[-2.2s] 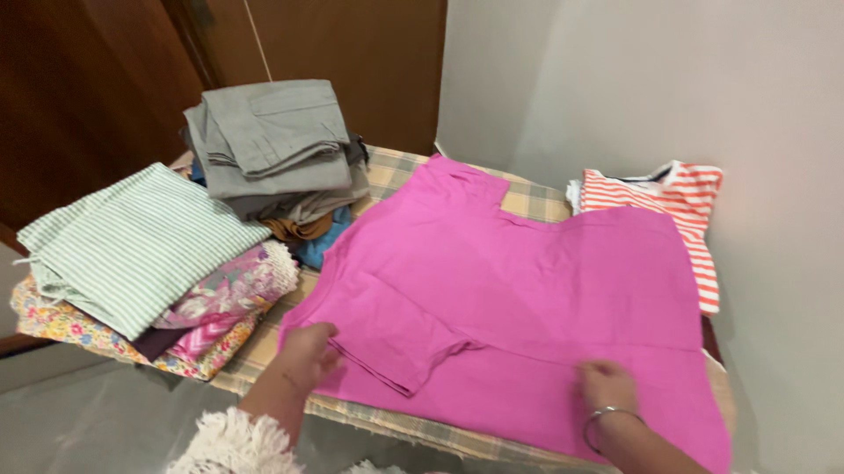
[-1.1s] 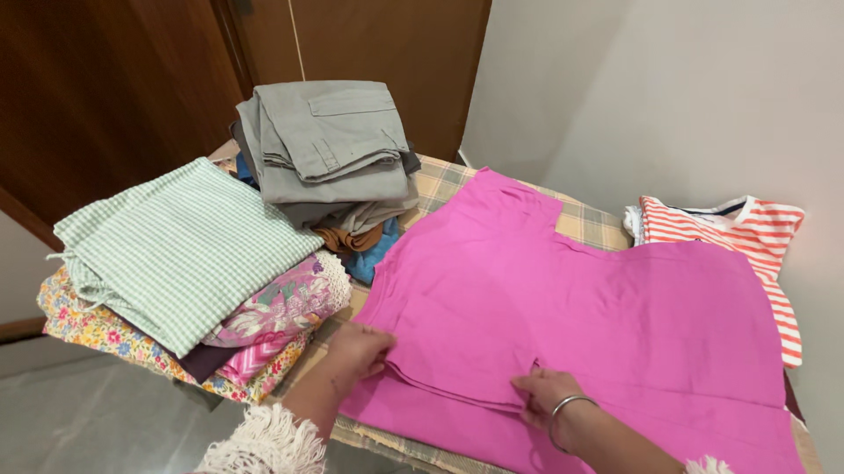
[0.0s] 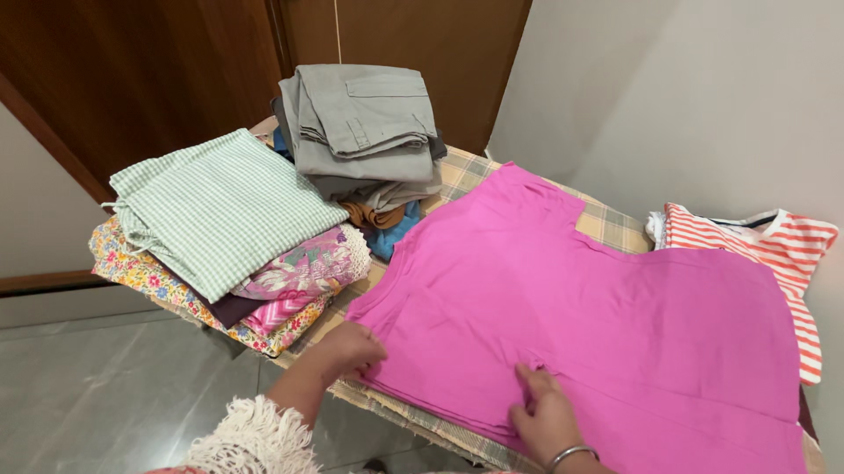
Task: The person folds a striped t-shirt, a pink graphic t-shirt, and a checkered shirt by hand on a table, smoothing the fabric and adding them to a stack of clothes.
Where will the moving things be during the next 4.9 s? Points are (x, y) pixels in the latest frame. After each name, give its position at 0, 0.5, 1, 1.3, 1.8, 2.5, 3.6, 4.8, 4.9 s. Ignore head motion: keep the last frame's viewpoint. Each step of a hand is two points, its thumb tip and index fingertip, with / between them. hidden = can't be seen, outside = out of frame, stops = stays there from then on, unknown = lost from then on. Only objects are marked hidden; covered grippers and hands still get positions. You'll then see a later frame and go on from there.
pink graphic t-shirt: (574, 332) (563, 341) (559, 343) (557, 343) (547, 335) (547, 335) (583, 345) (540, 383) (536, 387)
left hand: (384, 354)/(382, 357) (401, 314)/(409, 308) (397, 324)/(413, 301) (405, 312)/(416, 286) (441, 413)/(433, 314) (482, 280)/(471, 228) (596, 266)/(607, 246) (435, 323)/(454, 324) (433, 331)/(450, 333)
right hand: (517, 409)/(519, 366) (536, 369)/(538, 363) (531, 382)/(532, 364) (513, 377)/(517, 351) (471, 399)/(508, 351) (596, 320)/(619, 283) (694, 291)/(686, 280) (729, 438)/(740, 427) (725, 449)/(738, 439)

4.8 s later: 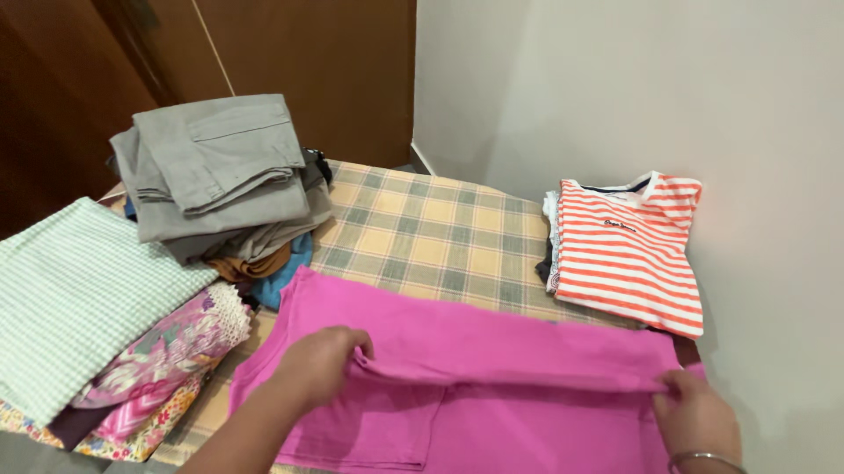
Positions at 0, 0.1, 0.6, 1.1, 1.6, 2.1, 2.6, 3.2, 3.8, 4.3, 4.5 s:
pink graphic t-shirt: (475, 382) (473, 386) (476, 396) (471, 402) (464, 401) (457, 407) (456, 403) (461, 410) (479, 404) (463, 409) (463, 410)
left hand: (341, 360)/(364, 354) (340, 368)/(362, 364) (339, 418)/(359, 398) (312, 301)/(300, 277) (294, 299)/(299, 272) (287, 288)/(294, 286) (353, 293)/(366, 282) (480, 310)/(480, 300) (479, 322)/(479, 317) (459, 346)/(452, 318) (385, 349)/(373, 332)
right hand: (655, 393)/(664, 379) (654, 404)/(665, 391) (667, 443)/(672, 434) (642, 423)/(643, 407) (477, 378)/(461, 349) (463, 406)/(443, 362) (493, 380)/(496, 339) (612, 348)/(612, 349) (647, 343)/(657, 346) (583, 397)/(609, 353) (606, 375)/(644, 353)

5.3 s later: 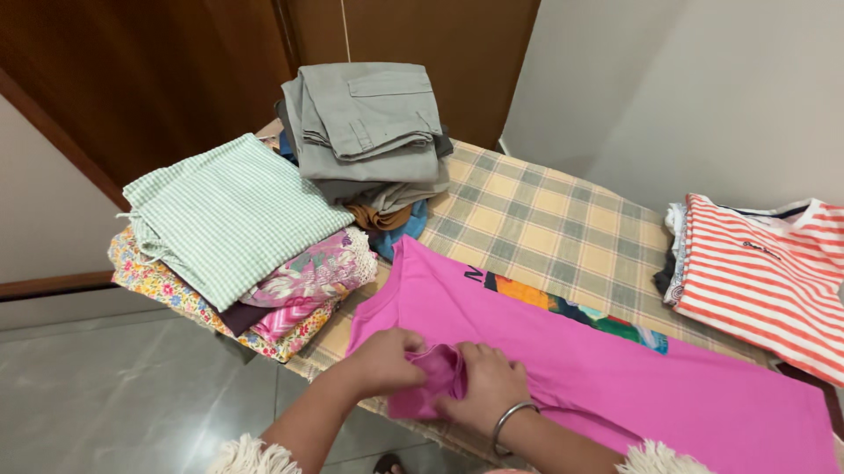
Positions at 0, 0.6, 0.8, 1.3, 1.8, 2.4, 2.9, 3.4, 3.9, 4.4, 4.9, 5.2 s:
pink graphic t-shirt: (561, 388) (555, 377) (553, 374) (540, 377) (547, 382) stops
left hand: (416, 379)/(413, 366) (431, 414)/(434, 418) (450, 350)/(447, 366) (415, 311)/(415, 306) (429, 295)/(436, 279) (452, 309)/(460, 280) (467, 324)/(462, 283) (494, 383)/(508, 333) (489, 387)/(505, 338) (517, 420)/(540, 392) (572, 433)/(577, 421) (590, 390)/(588, 357)
right hand: (440, 402)/(460, 355) (487, 432)/(477, 423) (494, 403)/(493, 406) (562, 338)/(556, 321) (602, 368)/(596, 345) (611, 381)/(627, 343) (609, 400)/(620, 362) (532, 414)/(556, 382) (560, 434)/(558, 430) (564, 386)/(563, 353) (641, 368)/(656, 354) (723, 434)/(775, 432)

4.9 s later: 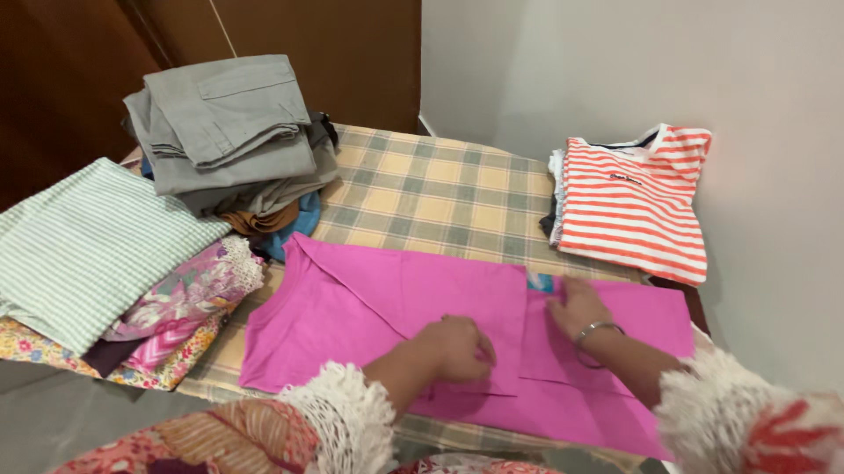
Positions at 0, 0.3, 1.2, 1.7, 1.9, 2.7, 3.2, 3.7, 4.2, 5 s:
pink graphic t-shirt: (462, 336) (462, 336) (478, 332) (487, 329) (424, 324) (362, 314) (375, 321) (368, 319) (368, 319) (389, 326)
left hand: (478, 379)/(487, 366) (496, 334)/(494, 304) (496, 313)/(480, 303) (475, 274)/(472, 280) (442, 250)/(460, 277) (284, 250)/(359, 266) (307, 299)/(303, 287) (333, 310)/(324, 270) (386, 374)/(355, 298) (376, 352)/(354, 305)
right hand: (547, 302)/(561, 286) (622, 342)/(666, 329) (663, 341)/(666, 347) (600, 223)/(575, 232) (511, 203)/(497, 212) (333, 259)/(336, 247) (428, 281)/(440, 249) (405, 327)/(425, 277) (415, 362)/(441, 310) (456, 262)/(482, 262)

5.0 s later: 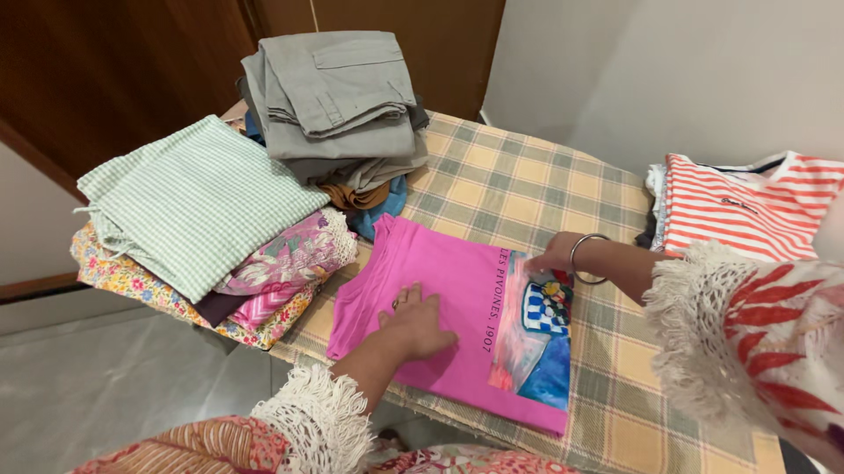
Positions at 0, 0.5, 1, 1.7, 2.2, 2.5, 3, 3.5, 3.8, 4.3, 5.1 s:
pink graphic t-shirt: (455, 320) (457, 324) (460, 325) (458, 324) (455, 318) (455, 318) (451, 318) (491, 264) (527, 188) (523, 281) (525, 281)
left hand: (455, 342)/(433, 294) (459, 336)/(435, 295) (458, 335)/(435, 291) (455, 336)/(435, 291) (462, 351)/(441, 282) (458, 374)/(419, 282) (446, 347)/(416, 288) (454, 215)/(490, 253) (447, 188)/(475, 212) (450, 303)/(453, 317) (445, 348)/(445, 351)
right hand: (531, 268)/(555, 272) (529, 265)/(550, 272) (534, 273)/(525, 259) (540, 278)/(536, 261) (498, 293)/(504, 262) (493, 328)/(524, 283) (525, 329)/(571, 309) (526, 272)/(513, 249) (609, 254)/(546, 225) (589, 365)/(577, 345) (597, 350)/(597, 354)

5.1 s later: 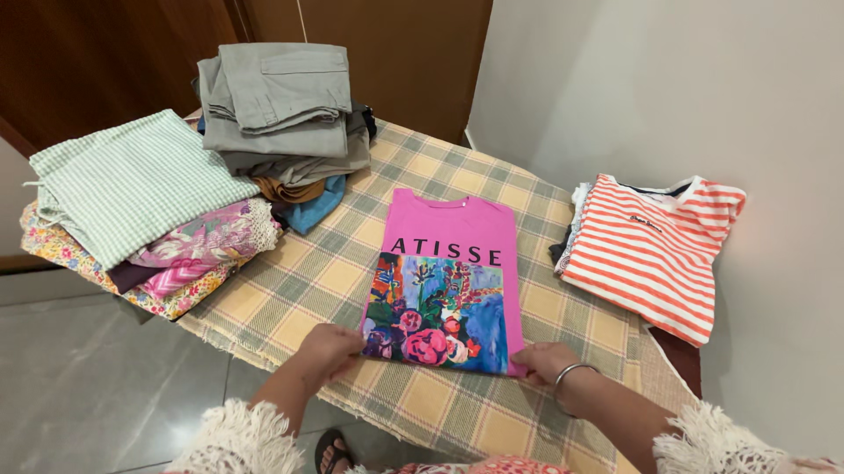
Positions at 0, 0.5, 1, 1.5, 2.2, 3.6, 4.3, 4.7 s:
pink graphic t-shirt: (446, 283) (445, 282) (446, 283) (444, 286) (439, 297) (465, 253) (649, 243) (659, 240)
left hand: (360, 342)/(361, 346) (366, 334)/(367, 335) (367, 335)/(367, 340) (366, 333)/(364, 339) (353, 327)/(343, 333) (424, 210)/(428, 224) (602, 213)/(575, 194) (577, 260)/(554, 223)
right hand: (514, 357)/(514, 360) (516, 356)/(512, 355) (517, 361)/(517, 360) (517, 364)/(518, 366) (509, 348)/(516, 361) (514, 249)/(510, 242) (718, 272)/(757, 263) (645, 264)/(665, 248)

